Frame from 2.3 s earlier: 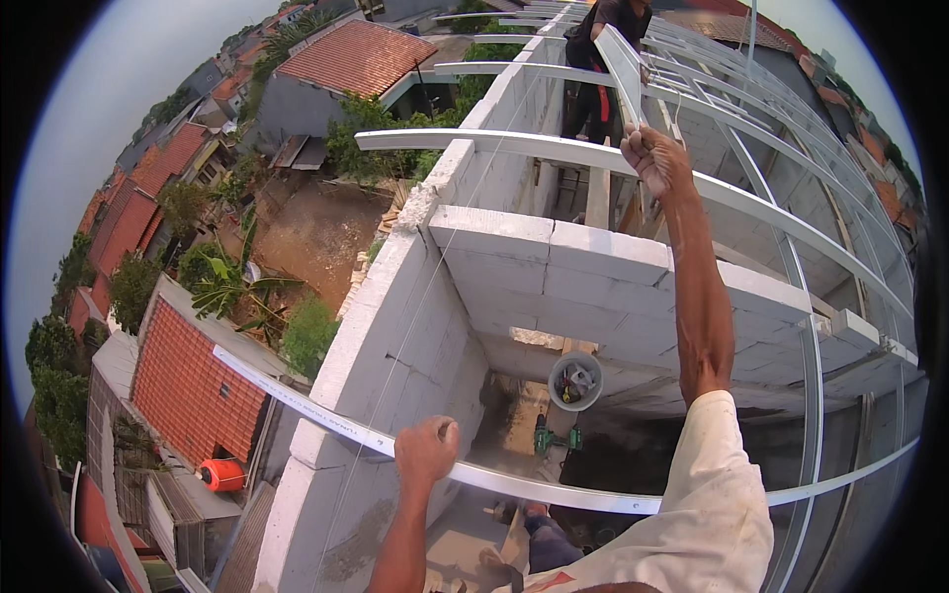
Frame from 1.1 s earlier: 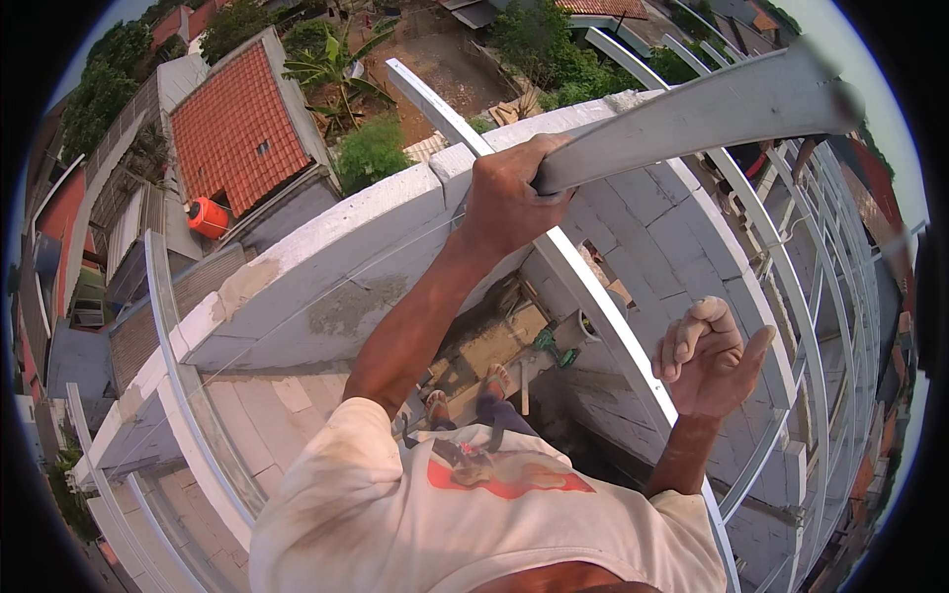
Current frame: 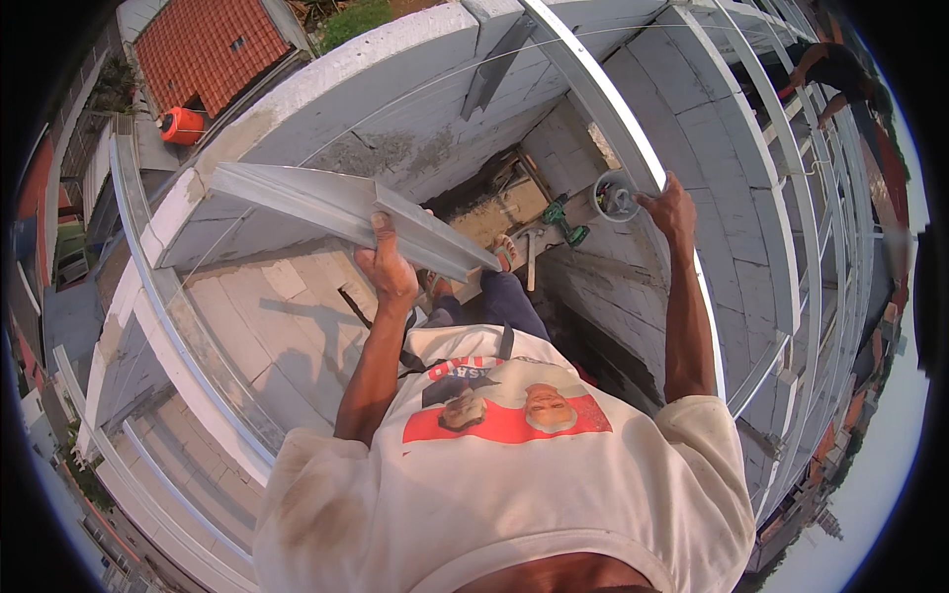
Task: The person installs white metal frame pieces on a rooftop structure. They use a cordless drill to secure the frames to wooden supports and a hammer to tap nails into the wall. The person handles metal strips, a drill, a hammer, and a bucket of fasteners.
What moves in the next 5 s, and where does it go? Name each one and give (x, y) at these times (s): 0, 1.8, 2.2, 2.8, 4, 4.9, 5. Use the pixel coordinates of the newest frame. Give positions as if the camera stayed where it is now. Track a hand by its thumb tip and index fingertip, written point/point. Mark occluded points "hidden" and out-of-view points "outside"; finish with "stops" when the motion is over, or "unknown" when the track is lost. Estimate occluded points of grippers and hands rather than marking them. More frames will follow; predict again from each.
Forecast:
white metal channel piece: (356, 212) (449, 130) (442, 133) (429, 129) (410, 128) stops
claw hammer with wooden handle: (531, 255) (531, 255) (531, 255) (529, 250) (586, 214) stops
left hand: (378, 215)/(393, 203) (456, 146)/(450, 141) (446, 140)/(441, 135) (438, 137)/(427, 131) (421, 134)/(409, 130) stops

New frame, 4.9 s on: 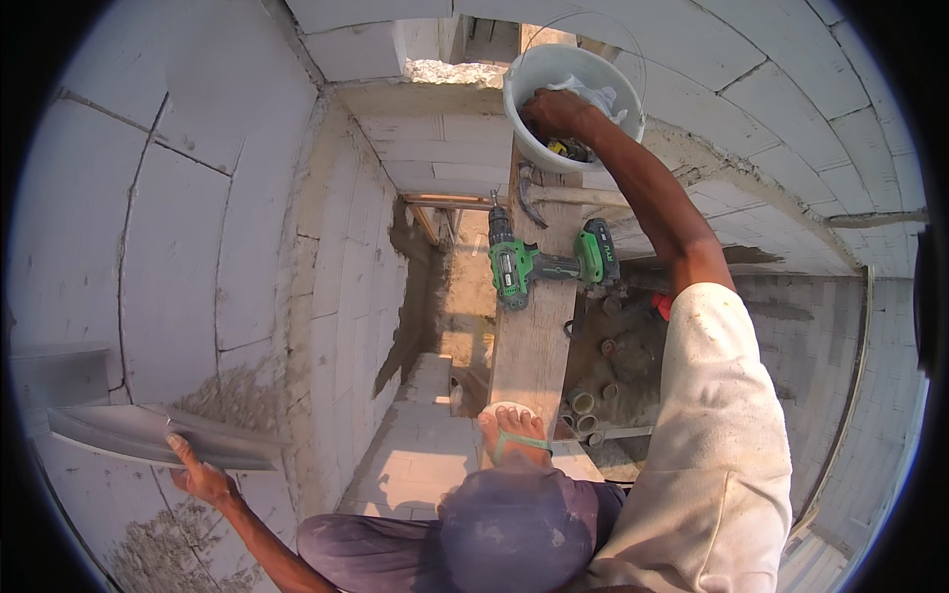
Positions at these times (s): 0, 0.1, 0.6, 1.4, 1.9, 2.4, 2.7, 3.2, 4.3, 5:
white metal channel piece: (163, 437) (161, 443) (162, 442) (162, 442) (166, 432) (216, 388) (259, 373) (324, 366) (484, 345) (497, 342)
green cordless drill: (543, 265) (543, 265) (543, 265) (543, 265) (543, 265) (543, 265) (543, 265) (531, 266) (548, 320) (551, 315)
left hand: (173, 434)/(174, 428) (173, 438)/(174, 433) (172, 439)/(174, 434) (175, 438)/(177, 434) (178, 431)/(178, 421) (234, 407)/(240, 391) (273, 401)/(281, 387) (326, 377)/(344, 378) (483, 330)/(503, 339) (494, 345)/(509, 345)
right hand: (539, 120)/(532, 117) (539, 125)/(534, 123) (541, 113)/(538, 102) (539, 105)/(537, 104) (541, 90)/(548, 84) (525, 163)/(524, 153) (485, 177)/(488, 173) (515, 220)/(530, 210) (530, 298)/(546, 293) (532, 284)/(540, 283)

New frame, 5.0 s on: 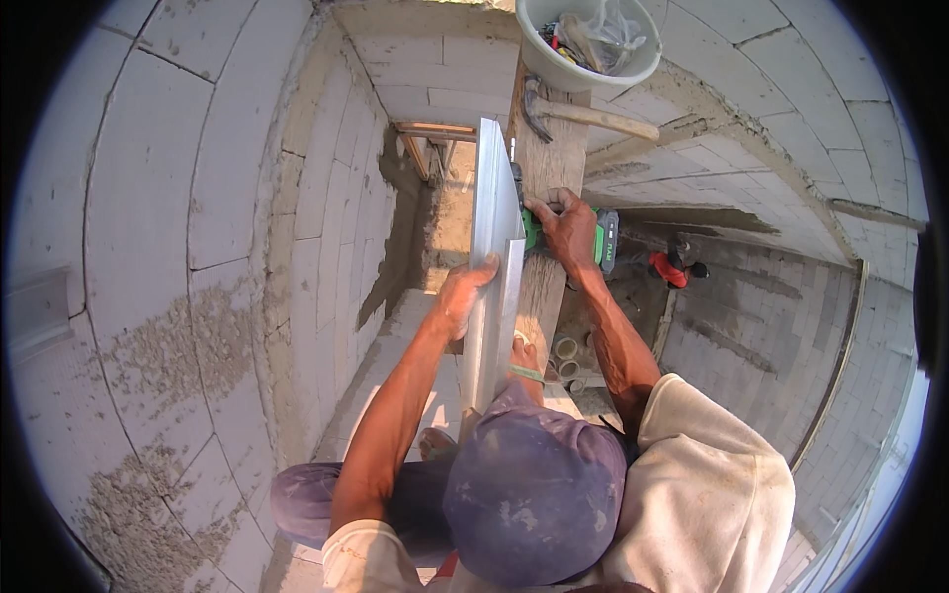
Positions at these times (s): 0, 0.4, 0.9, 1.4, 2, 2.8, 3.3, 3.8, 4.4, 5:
white metal channel piece: (494, 259) (495, 264) (495, 265) (496, 265) (450, 251) (446, 246) (447, 260) stops
green cordless drill: (555, 234) (555, 241) (555, 241) (555, 241) (546, 235) (639, 350) (610, 345) (599, 338) (616, 322) (596, 337)
left hand: (491, 262)/(506, 265) (491, 261)/(509, 266) (491, 259)/(507, 266) (488, 256)/(505, 267) (446, 233)/(471, 234) (441, 228)/(429, 228) (433, 240)/(424, 243) (432, 239)/(424, 245) (430, 239)/(418, 239) (426, 238)/(420, 233)
right hand: (536, 201)/(544, 200) (519, 126)/(524, 132) (509, 129)/(525, 140) (516, 137)/(530, 148) (554, 254)/(548, 203) (616, 375)/(622, 358) (596, 368)/(596, 343) (585, 360)/(598, 332) (599, 351)/(613, 327) (591, 360)/(608, 338)

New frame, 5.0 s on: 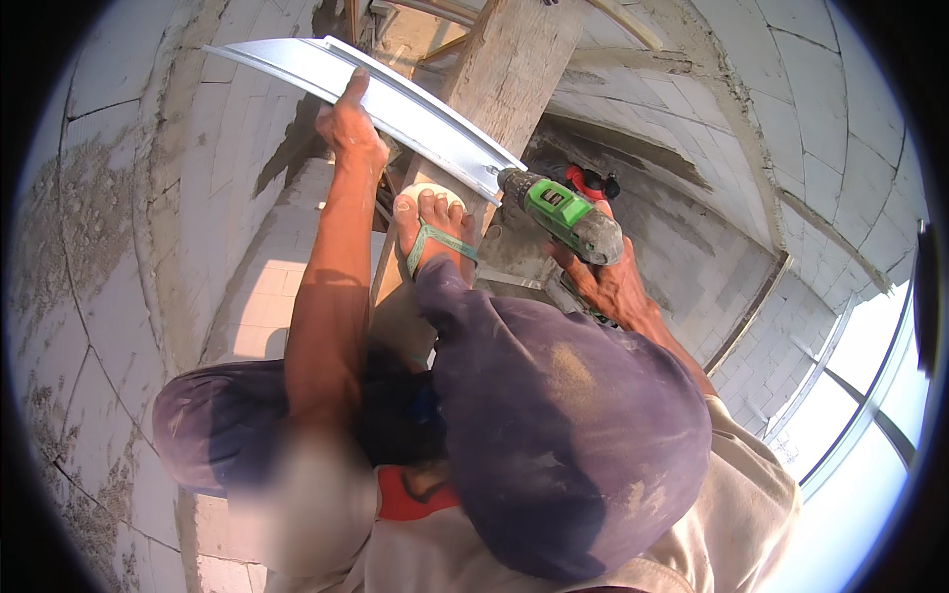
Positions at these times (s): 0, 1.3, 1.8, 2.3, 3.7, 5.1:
green cordless drill: (565, 219) (536, 215) (537, 215) (538, 214) (551, 216) (580, 197)
left hand: (364, 72)/(356, 70) (371, 81)/(388, 62) (374, 86)/(387, 60) (374, 87)/(388, 58) (372, 84)/(388, 60) (376, 82)/(400, 60)
right hand: (552, 245)/(573, 224) (542, 243)/(548, 214) (541, 244)/(553, 216) (540, 245)/(555, 218) (535, 247)/(537, 221) (552, 228)/(559, 214)

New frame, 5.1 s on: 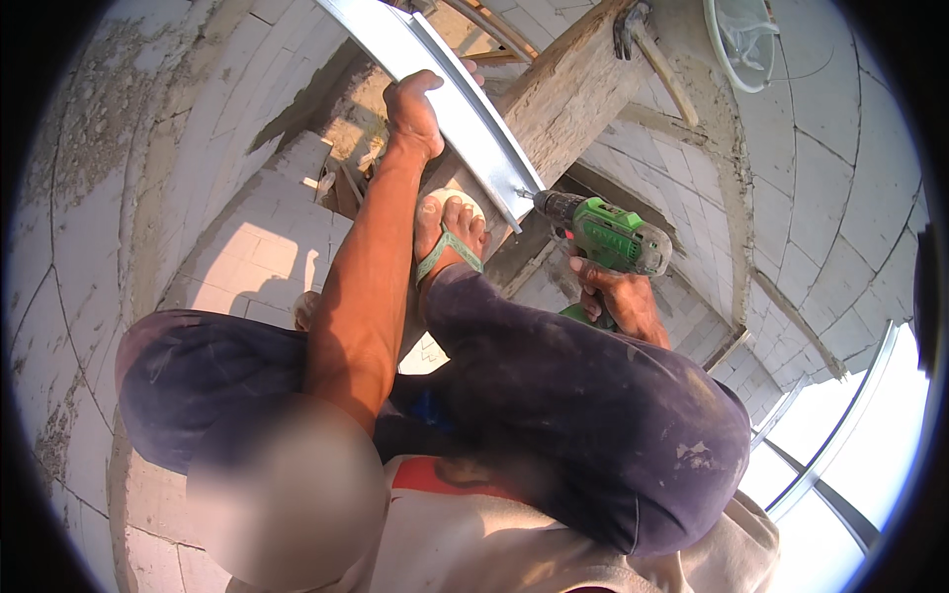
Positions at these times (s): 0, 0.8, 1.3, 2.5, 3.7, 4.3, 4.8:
green cordless drill: (605, 243) (594, 244) (595, 247) (590, 238) (572, 227) (554, 227) (554, 228)
left hand: (436, 74)/(464, 61) (434, 77)/(461, 64) (435, 78)/(462, 64) (462, 107)/(479, 85) (440, 83)/(461, 62) (438, 88)/(460, 64) (441, 90)/(462, 65)
right hand: (572, 265)/(578, 253) (566, 271)/(575, 236) (566, 274)/(577, 243) (559, 267)/(578, 229) (547, 257)/(556, 228) (546, 257)/(555, 232) (548, 258)/(561, 237)

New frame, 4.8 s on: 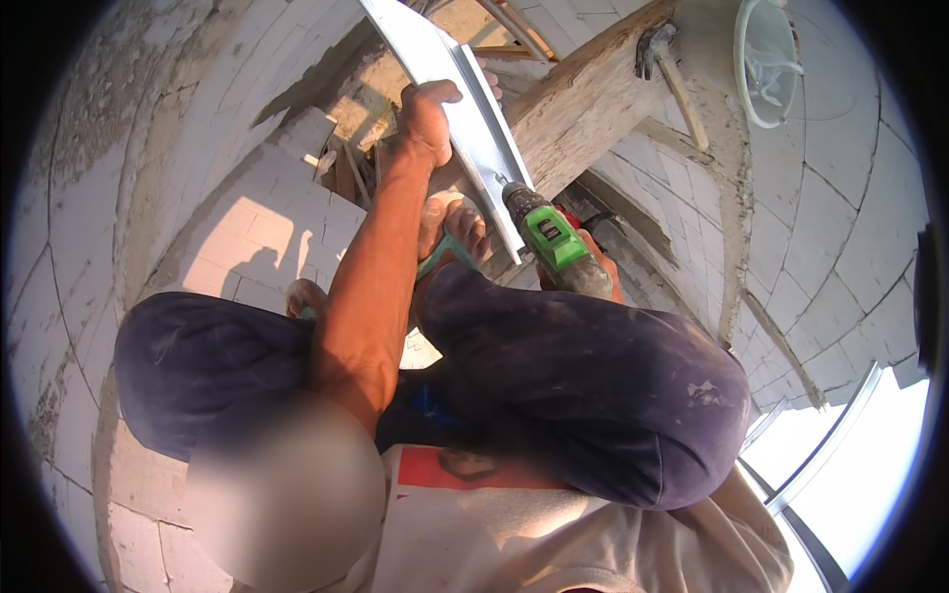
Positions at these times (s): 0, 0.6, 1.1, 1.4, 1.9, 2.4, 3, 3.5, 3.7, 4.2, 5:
white metal channel piece: (464, 108) (466, 108) (469, 108) (471, 106) (468, 107) (465, 104) (463, 105) (466, 104) (465, 106) (481, 133) (484, 157)
green cordless drill: (555, 243) (556, 241) (557, 242) (558, 240) (558, 243) (570, 234) (569, 238) (572, 240) (573, 241) (596, 244) (581, 248)
left hand: (457, 92)/(482, 66) (456, 92)/(482, 66) (460, 92)/(484, 65) (459, 92)/(485, 65) (456, 92)/(483, 66) (456, 89)/(482, 63) (455, 88)/(481, 63) (459, 87)/(482, 62) (456, 88)/(480, 62) (484, 95)/(500, 88) (475, 111)/(492, 91)
right hand: (545, 272)/(560, 252) (545, 271)/(563, 254) (544, 275)/(564, 257) (542, 272)/(565, 255) (538, 266)/(571, 249) (554, 263)/(582, 238) (542, 264)/(546, 234) (544, 268)/(549, 240) (545, 270)/(551, 241) (557, 272)/(568, 238) (554, 282)/(583, 254)

